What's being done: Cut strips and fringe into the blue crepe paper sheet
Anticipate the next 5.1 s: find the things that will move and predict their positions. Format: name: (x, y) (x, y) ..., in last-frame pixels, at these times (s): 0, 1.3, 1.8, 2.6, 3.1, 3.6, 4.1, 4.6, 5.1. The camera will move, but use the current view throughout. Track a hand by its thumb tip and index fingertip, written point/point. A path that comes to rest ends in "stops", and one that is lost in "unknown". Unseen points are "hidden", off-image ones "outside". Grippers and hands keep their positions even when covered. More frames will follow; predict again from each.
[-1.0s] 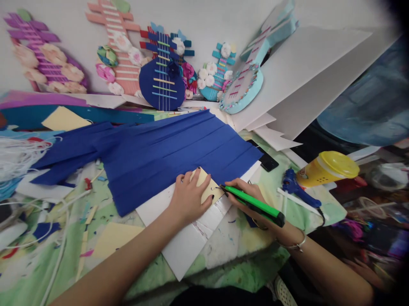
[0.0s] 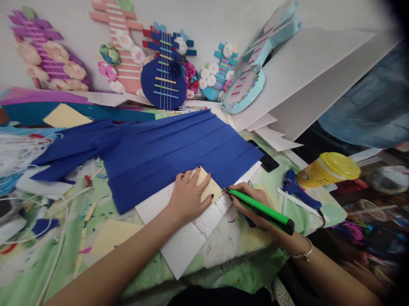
green utility knife: (259, 209) (293, 200) (278, 187) (254, 198) (258, 203) (259, 206) (263, 208) stops
right hand: (234, 198)/(230, 192) (255, 182)/(254, 180) (249, 178)/(244, 179) (231, 190)/(224, 185) (233, 192)/(227, 189) (234, 194)/(228, 192) (236, 197)/(230, 194) stops

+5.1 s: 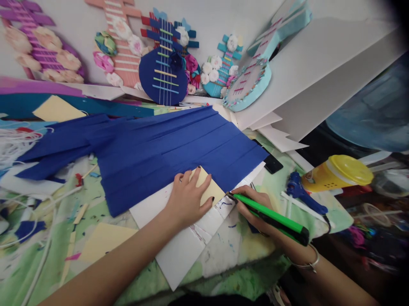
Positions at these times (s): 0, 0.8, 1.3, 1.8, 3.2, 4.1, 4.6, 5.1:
green utility knife: (268, 216) (255, 151) (208, 151) (209, 155) stops
right hand: (239, 201)/(233, 199) (222, 156)/(221, 146) (196, 156)/(194, 157) (195, 161)/(196, 162) stops

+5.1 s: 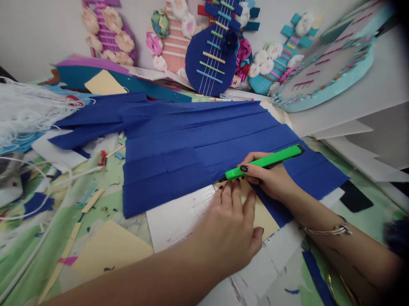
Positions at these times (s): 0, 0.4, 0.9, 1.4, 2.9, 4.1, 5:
right hand: (239, 165)/(244, 170) (241, 164)/(247, 171) (240, 164)/(246, 172) (240, 164)/(247, 171) (246, 163)/(252, 170) stops

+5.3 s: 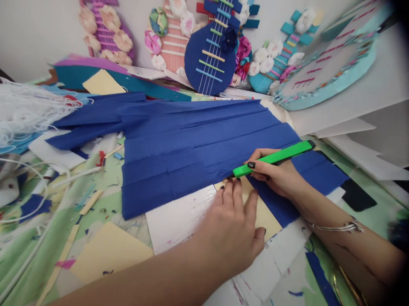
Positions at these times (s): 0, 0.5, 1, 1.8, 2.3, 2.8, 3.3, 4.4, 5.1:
green utility knife: (272, 159) (273, 158) (274, 158) (276, 156) (278, 155) (280, 154) (282, 154) (285, 152) (287, 151)
right hand: (247, 163)/(254, 168) (248, 161)/(255, 167) (249, 161)/(256, 166) (251, 160)/(259, 166) (252, 160)/(259, 165) (255, 158)/(261, 164) (257, 157)/(264, 163) (262, 155)/(268, 160) (264, 154)/(271, 160)

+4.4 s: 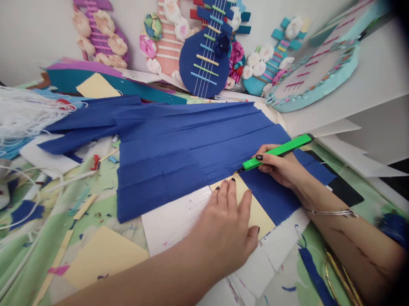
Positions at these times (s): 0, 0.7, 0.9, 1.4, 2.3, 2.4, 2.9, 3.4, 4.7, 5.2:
green utility knife: (277, 152) (278, 152) (278, 152) (279, 152) (279, 151) (280, 151) (280, 152) (285, 148) (276, 143) (328, 141)
pale yellow card template: (257, 214) (257, 214) (258, 214) (257, 214) (257, 214) (257, 214) (257, 214) (257, 215) (192, 284) (192, 284)
right hand: (255, 155)/(261, 161) (257, 155)/(264, 160) (256, 156)/(262, 161) (257, 156)/(263, 160) (259, 155)/(265, 160) (259, 154)/(266, 160) (259, 154)/(265, 160) (267, 147)/(276, 154) (260, 142)/(264, 144) (309, 132)/(306, 138)

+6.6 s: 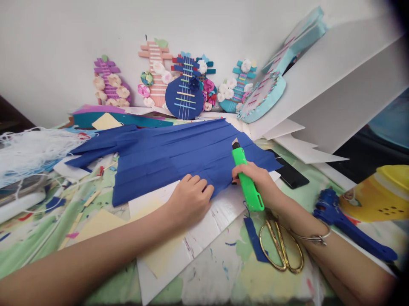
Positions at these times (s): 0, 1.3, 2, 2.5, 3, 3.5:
green utility knife: (247, 178) (235, 178) stops
large blue crepe paper sheet: (182, 155) (179, 148) (179, 147) (177, 147) stops
left hand: (210, 196)/(207, 197) (188, 150)/(188, 153) (210, 160)/(207, 156) (209, 156)/(205, 151) (211, 158)/(207, 154) (209, 157)/(205, 156)
right hand: (238, 180)/(233, 181) (225, 187)/(227, 177) stops

